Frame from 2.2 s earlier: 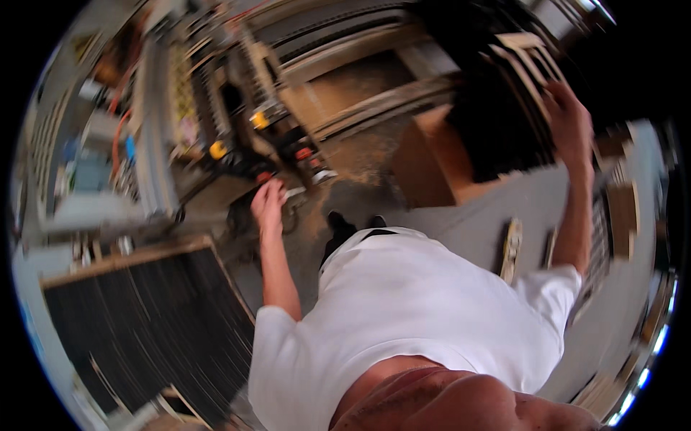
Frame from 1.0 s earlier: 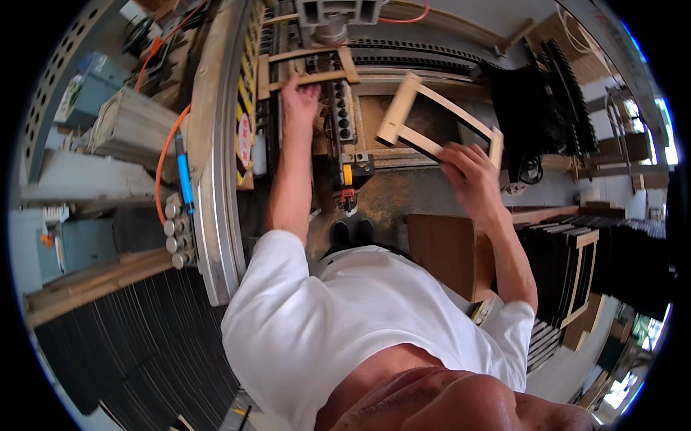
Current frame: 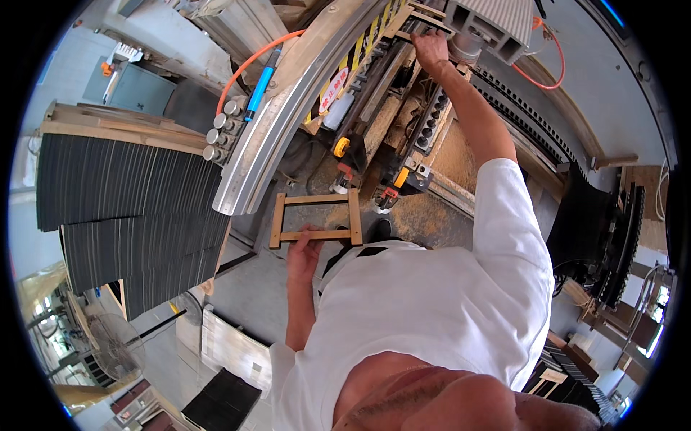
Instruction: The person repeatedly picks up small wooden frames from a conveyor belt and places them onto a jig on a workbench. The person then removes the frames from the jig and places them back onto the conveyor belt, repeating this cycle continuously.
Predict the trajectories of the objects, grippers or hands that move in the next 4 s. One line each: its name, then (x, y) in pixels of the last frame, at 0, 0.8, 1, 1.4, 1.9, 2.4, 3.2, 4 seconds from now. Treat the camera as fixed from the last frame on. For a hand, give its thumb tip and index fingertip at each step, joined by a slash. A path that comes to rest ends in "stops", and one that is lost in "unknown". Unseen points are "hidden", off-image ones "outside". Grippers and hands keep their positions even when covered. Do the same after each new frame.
small wooden frame: (316, 218) (303, 234) (298, 233) (259, 255) (90, 298) (66, 224) (58, 231) hidden
small wooden frame: (426, 27) (428, 20) (428, 23) (430, 24) (403, 46) (403, 46) (403, 46) hidden
small wooden frame: (545, 386) (545, 386) (545, 386) (545, 386) (545, 386) (545, 386) (545, 386) (530, 393)
left hand: (307, 233)/(309, 224) (302, 240)/(300, 236) (298, 242)/(291, 238) (255, 264)/(251, 260) (81, 324)/(81, 311) (55, 235)/(62, 239) (74, 235)/(59, 220) (309, 211)/(311, 194)
right hand: (422, 45)/(416, 38) (427, 37)/(420, 34) (426, 36)/(420, 34) (430, 36)/(429, 32) (370, 89)/(366, 78) (355, 220)/(355, 212) (385, 271)/(386, 262) (516, 404)/(524, 402)

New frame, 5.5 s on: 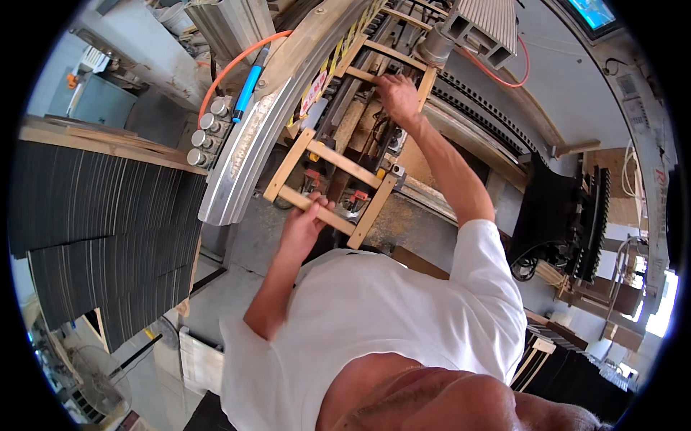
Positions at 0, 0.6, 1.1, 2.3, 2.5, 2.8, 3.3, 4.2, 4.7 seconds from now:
small wooden frame: (329, 189) (283, 221) (280, 232) (47, 327) (27, 263) (32, 239) (24, 239) hidden hidden
small wooden frame: (387, 69) (403, 26) (397, 25) (399, 34) stops
small wooden frame: (533, 362) (533, 362) (533, 362) (533, 362) (533, 362) (533, 362) (533, 362) (525, 360) (539, 347)
left hand: (316, 205)/(318, 195) (278, 238)/(274, 231) (278, 241)/(276, 238) unknown
right hand: (382, 88)/(378, 82) (394, 48)/(391, 46) (393, 41)/(390, 40) (369, 87)/(367, 74) (346, 160)/(345, 148) (348, 216)/(349, 208) (405, 266)/(407, 259) (515, 367)/(524, 364) (517, 367)/(528, 361)

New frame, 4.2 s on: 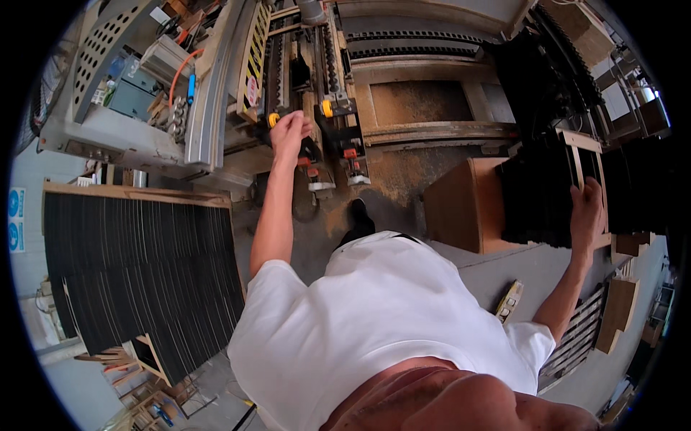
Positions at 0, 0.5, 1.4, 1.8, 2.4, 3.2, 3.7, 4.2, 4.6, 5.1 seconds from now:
small wooden frame: (285, 22) (285, 22) (304, 118) (300, 169) (294, 192) (260, 210) (113, 355) (75, 307) (67, 302) hidden
small wooden frame: (586, 185) (578, 148) (296, 50) (288, 32) (284, 21) (288, 19) (283, 24) stops
left hand: (300, 114)/(303, 113) (287, 31)/(293, 43) (302, 148)/(304, 141) (304, 196)/(303, 192) (298, 210)/(299, 209) (275, 234)/(264, 232) (117, 396)/(115, 389) (72, 334)/(80, 334) (76, 313)/(68, 310) (52, 308)/(45, 314)
right hand: (576, 188)/(583, 179) (563, 163)/(567, 146) (298, 64)/(289, 62) (291, 45)/(287, 44) (289, 32)/(287, 34) (294, 29)/(293, 27) (257, 60)/(248, 56) (308, 163)/(304, 157) (335, 168)/(329, 160) (422, 160)/(418, 144)

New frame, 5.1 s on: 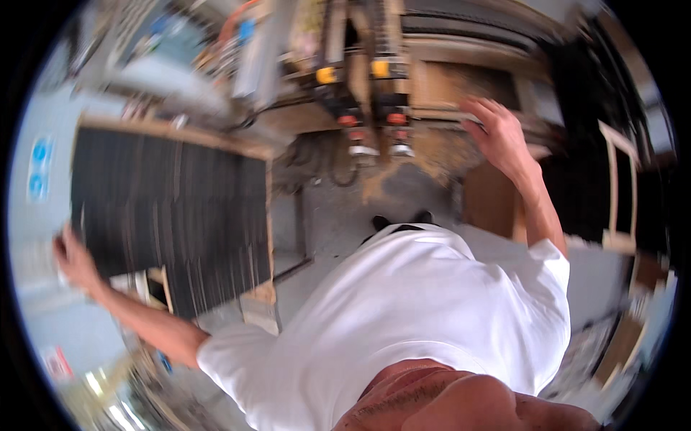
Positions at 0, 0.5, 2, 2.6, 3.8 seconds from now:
small wooden frame: outside outside (359, 39) (347, 114) (337, 150)
small wooden frame: (620, 189) (616, 178) (430, 15) (349, 11) outside
left hand: (68, 227)/(60, 235) (351, 109)/(353, 107) (354, 53)/(359, 51) (346, 143)/(352, 139) (342, 162)/(345, 164)
right hand: (469, 123)/(466, 106) (605, 188)/(611, 190) (430, 31)/(424, 23) (349, 24)/(339, 22) outside

